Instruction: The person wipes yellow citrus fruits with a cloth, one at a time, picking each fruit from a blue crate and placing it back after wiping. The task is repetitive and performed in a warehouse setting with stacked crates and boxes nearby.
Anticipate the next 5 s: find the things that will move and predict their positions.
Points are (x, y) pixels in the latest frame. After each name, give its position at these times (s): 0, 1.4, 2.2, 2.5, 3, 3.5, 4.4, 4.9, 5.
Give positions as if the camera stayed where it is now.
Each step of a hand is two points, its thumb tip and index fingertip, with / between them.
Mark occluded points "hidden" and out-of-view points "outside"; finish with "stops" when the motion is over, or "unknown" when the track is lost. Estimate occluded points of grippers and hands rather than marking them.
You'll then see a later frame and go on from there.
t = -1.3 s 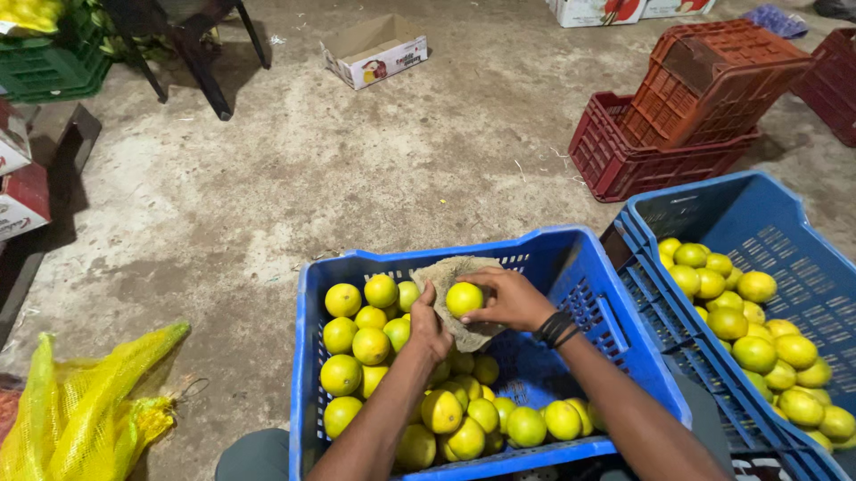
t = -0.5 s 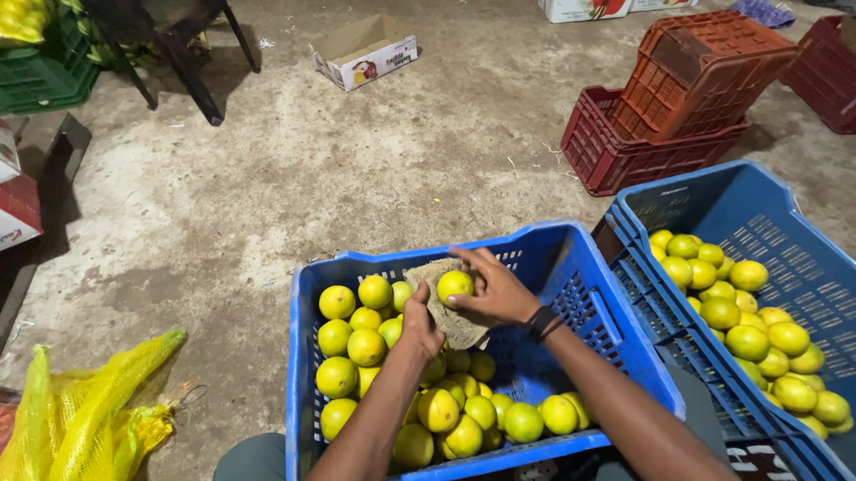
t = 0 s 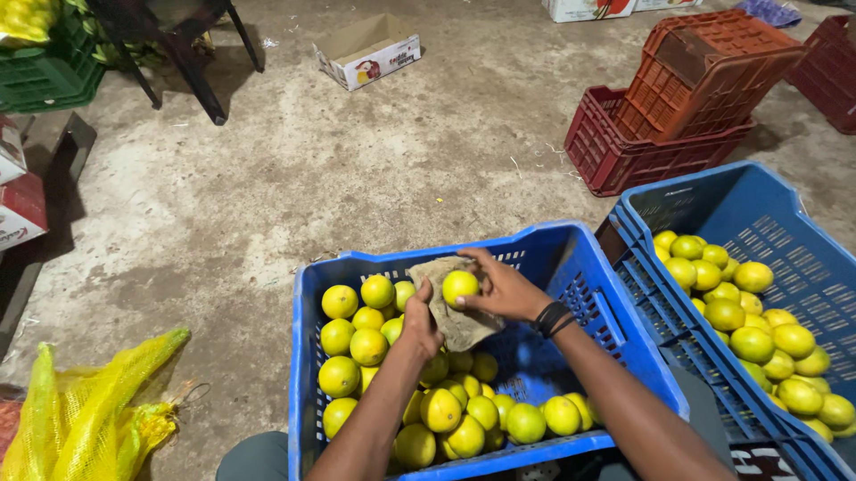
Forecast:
right hand: (463, 305)/(462, 256) (455, 297)/(452, 263) (459, 299)/(446, 263) (460, 307)/(453, 269) (460, 308)/(455, 268) (463, 302)/(465, 260) (461, 311)/(462, 275) (463, 306)/(457, 267) (460, 312)/(450, 272)

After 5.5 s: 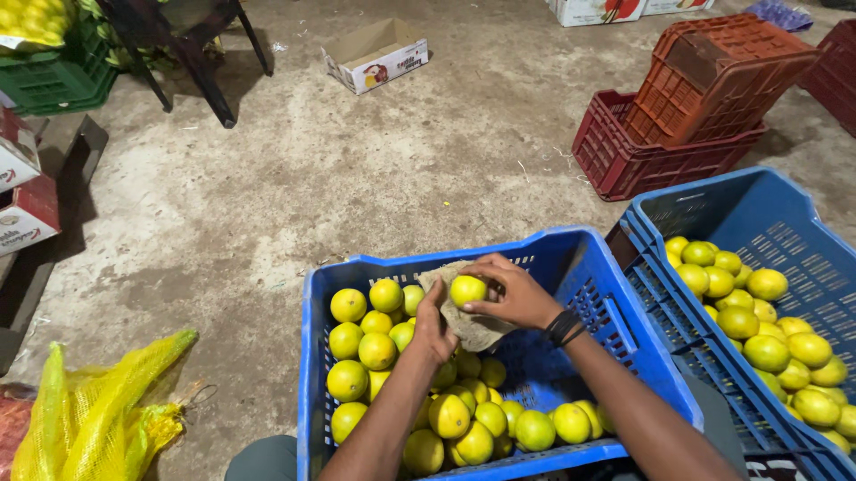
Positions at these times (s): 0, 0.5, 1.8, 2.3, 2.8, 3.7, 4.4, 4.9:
yellow citrus fruit: (468, 291) (471, 294) (474, 271) (479, 277) (470, 293) (482, 277) (472, 296) (477, 283)
left hand: (438, 279)/(467, 281) (441, 283)/(452, 297) (439, 275)/(471, 273) (441, 275)/(474, 274) (440, 279)/(472, 279) stops
right hand: (466, 310)/(461, 271) (473, 310)/(470, 270) (476, 297)/(478, 249) (479, 301)/(476, 254) (478, 315)/(466, 274) (476, 297)/(488, 257) (479, 310)/(477, 279) (475, 310)/(473, 264)

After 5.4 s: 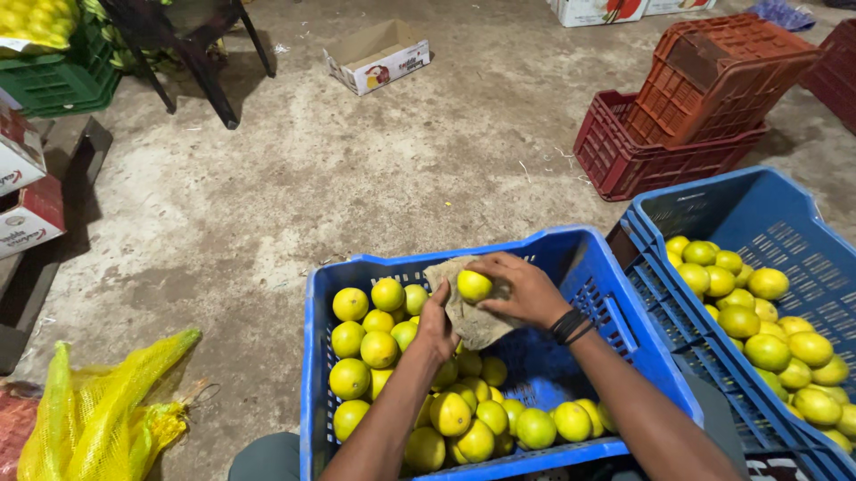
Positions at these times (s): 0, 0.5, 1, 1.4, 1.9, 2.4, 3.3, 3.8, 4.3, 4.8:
yellow citrus fruit: (475, 282) (476, 276) (477, 274) (471, 287) (484, 265) (469, 270) (474, 282) (477, 286) (470, 285) (480, 273)
left hand: (445, 278)/(475, 276) (446, 278)/(476, 276) (442, 279)/(473, 274) (441, 278)/(470, 275) (438, 273)/(468, 264) (434, 270)/(465, 259) (444, 273)/(475, 266) stops
right hand: (478, 307)/(469, 265) (481, 299)/(468, 261) (479, 298)/(476, 258) (471, 308)/(468, 266) (475, 289)/(485, 245) (474, 290)/(476, 251) (476, 307)/(476, 264) (478, 307)/(475, 267) (476, 308)/(469, 267) (480, 298)/(466, 262)

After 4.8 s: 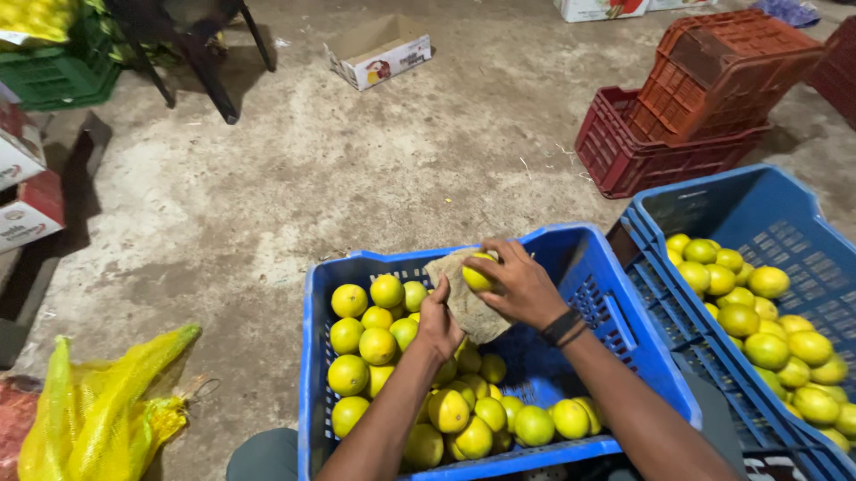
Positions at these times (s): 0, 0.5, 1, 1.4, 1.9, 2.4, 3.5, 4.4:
beige wiping cloth: (471, 297) (468, 299) (472, 293) (470, 291) (463, 281) (462, 282) (461, 288) (462, 290)
yellow citrus fruit: (480, 271) (474, 275) (472, 299) (606, 216) (683, 236) stops
yellow citrus fruit: hidden hidden hidden hidden hidden (445, 368) (462, 270) (464, 275)
left hand: (443, 274)/(471, 265) (439, 274)/(467, 267) (443, 276)/(476, 275) (433, 270)/(462, 262) (418, 262)/(444, 253) (421, 262)/(442, 252) (427, 269)/(457, 258) (428, 269)/(460, 257)
right hand: (480, 296)/(467, 260) (485, 299)/(461, 266) (487, 321)/(459, 296) (597, 238)/(609, 195) (513, 320)/(517, 304) (448, 371)/(441, 344) (472, 270)/(482, 240) (462, 296)/(471, 248)

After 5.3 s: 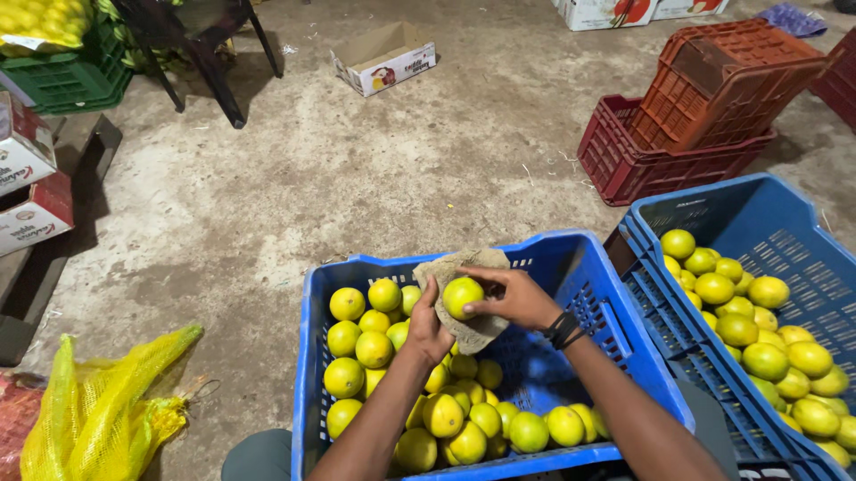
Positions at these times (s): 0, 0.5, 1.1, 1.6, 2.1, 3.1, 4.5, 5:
yellow citrus fruit: (463, 298) (460, 304) (467, 281) (455, 287) (461, 291) (457, 306) (461, 301) (462, 287)
right hand: (465, 312)/(456, 271) (460, 324)/(452, 276) (463, 299)/(465, 261) (462, 299)/(468, 257) (469, 287)/(465, 268) (461, 326)/(455, 283) (463, 325)/(453, 280) (465, 312)/(457, 265)

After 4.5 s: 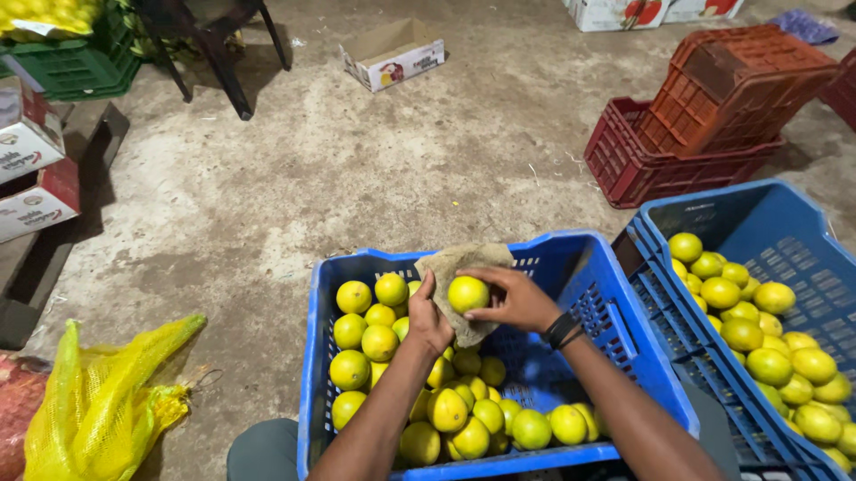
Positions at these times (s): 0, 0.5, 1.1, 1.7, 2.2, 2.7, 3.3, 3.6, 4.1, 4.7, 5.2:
beige wiping cloth: (464, 290) (465, 300) (470, 303) (469, 299) (470, 302) (472, 299) (471, 303) (471, 303) (472, 307) stops
yellow citrus fruit: (468, 295) (470, 281) (469, 293) (474, 292) (475, 279) (477, 277) (474, 291) (482, 279) (480, 283) (476, 305) (473, 299)
left hand: (428, 269)/(458, 261) (435, 270)/(470, 266) (439, 274)/(470, 268) (436, 272)/(469, 268) (439, 272)/(473, 268) (441, 271)/(472, 270) (449, 272)/(477, 275) (447, 272)/(478, 273) (448, 276)/(478, 277) stops
right hand: (470, 319)/(461, 274) (472, 306)/(467, 259) (474, 302)/(472, 265) (473, 308)/(466, 270) (469, 304)/(474, 259) (476, 303)/(473, 259) (470, 320)/(473, 267) (475, 300)/(488, 255) (476, 307)/(488, 264) (478, 321)/(471, 290) (473, 324)/(472, 281)

